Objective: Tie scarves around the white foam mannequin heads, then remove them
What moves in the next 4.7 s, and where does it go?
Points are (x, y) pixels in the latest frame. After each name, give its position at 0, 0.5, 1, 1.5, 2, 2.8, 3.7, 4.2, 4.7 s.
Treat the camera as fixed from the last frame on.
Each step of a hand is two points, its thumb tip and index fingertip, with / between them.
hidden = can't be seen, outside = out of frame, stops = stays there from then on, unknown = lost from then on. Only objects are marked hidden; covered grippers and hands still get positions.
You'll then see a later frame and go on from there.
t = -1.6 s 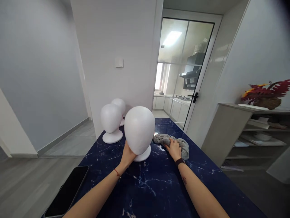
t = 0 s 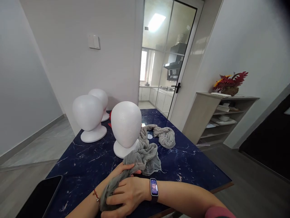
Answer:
gray sheer scarf: (145, 153) (140, 159) (139, 160) (142, 165) (138, 165) (125, 169) (143, 123) (134, 103) (151, 137)
left hand: (136, 163)/(137, 166) (131, 156)/(138, 163) (132, 159)/(143, 174) (120, 181)/(136, 173) (77, 190)/(82, 177) (100, 163)/(102, 169) (90, 148)/(90, 153) (75, 114)/(62, 126) (105, 127)/(105, 125)
right hand: outside/(105, 217) (146, 176)/(147, 166) outside (149, 166)/(139, 155) (158, 129)/(151, 133) outside/(144, 212) (180, 121)/(178, 126) (177, 94)/(177, 102) (142, 105)/(143, 106)

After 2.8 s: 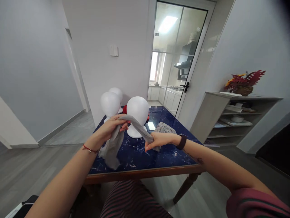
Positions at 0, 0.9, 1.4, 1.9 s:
gray sheer scarf: (138, 127) (149, 107) (144, 96) (155, 123)
left hand: (127, 120)/(128, 123) (120, 118)/(119, 121) (109, 101)/(103, 107) (122, 114)/(123, 113)
right hand: (148, 151)/(147, 151) (172, 106)/(172, 110) (174, 90)/(174, 96) (150, 100)/(151, 101)

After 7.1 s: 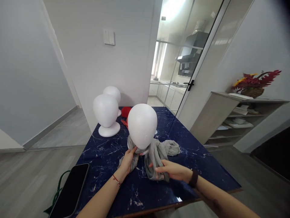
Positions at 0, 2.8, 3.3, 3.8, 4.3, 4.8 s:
gray sheer scarf: (155, 156) (149, 175) (142, 119) (132, 151) (163, 147) (143, 165)
left hand: (138, 146)/(139, 146) (132, 145)/(140, 150) unknown

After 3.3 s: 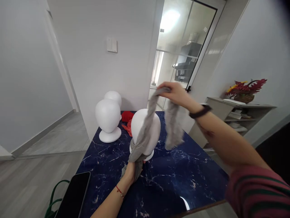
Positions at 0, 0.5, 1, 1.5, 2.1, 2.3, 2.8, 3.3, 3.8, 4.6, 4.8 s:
gray sheer scarf: (148, 124) (135, 157) (167, 153) (147, 172) (155, 175) (156, 173) (143, 177) (134, 170) (135, 168) (138, 164) (140, 161)

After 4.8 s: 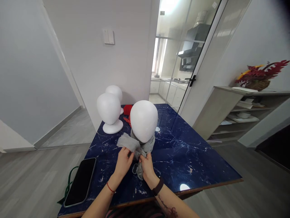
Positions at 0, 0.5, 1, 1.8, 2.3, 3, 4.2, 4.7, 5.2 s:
gray sheer scarf: (139, 149) (141, 150) (142, 151) (140, 151) (139, 145) (143, 162) stops
left hand: (135, 152)/(135, 149) (139, 152)/(140, 152) (141, 149)/(137, 154) (128, 148)/(127, 145) (115, 143)/(116, 140) (139, 160)/(139, 159) (142, 158)/(142, 161) unknown
right hand: (139, 155)/(142, 151) (139, 154)/(142, 154) (135, 157)/(136, 152) (139, 153)/(140, 156) unknown

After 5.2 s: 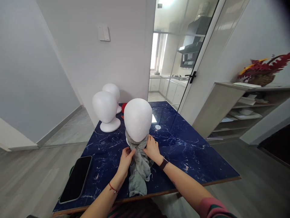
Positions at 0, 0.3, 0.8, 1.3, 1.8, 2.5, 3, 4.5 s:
left hand: (134, 149)/(130, 147) (140, 151)/(131, 145) (125, 135)/(124, 134) (129, 135)/(128, 137) (126, 135)/(125, 135) (121, 135)/(122, 132) (121, 137)/(122, 135) (126, 140)/(127, 140)
right hand: (143, 146)/(147, 135) (144, 146)/(147, 135) (151, 137)/(151, 130) (147, 130)/(146, 132) (149, 130)/(149, 132) (154, 131)/(156, 130) (152, 133)/(154, 131) (150, 136)/(147, 137)

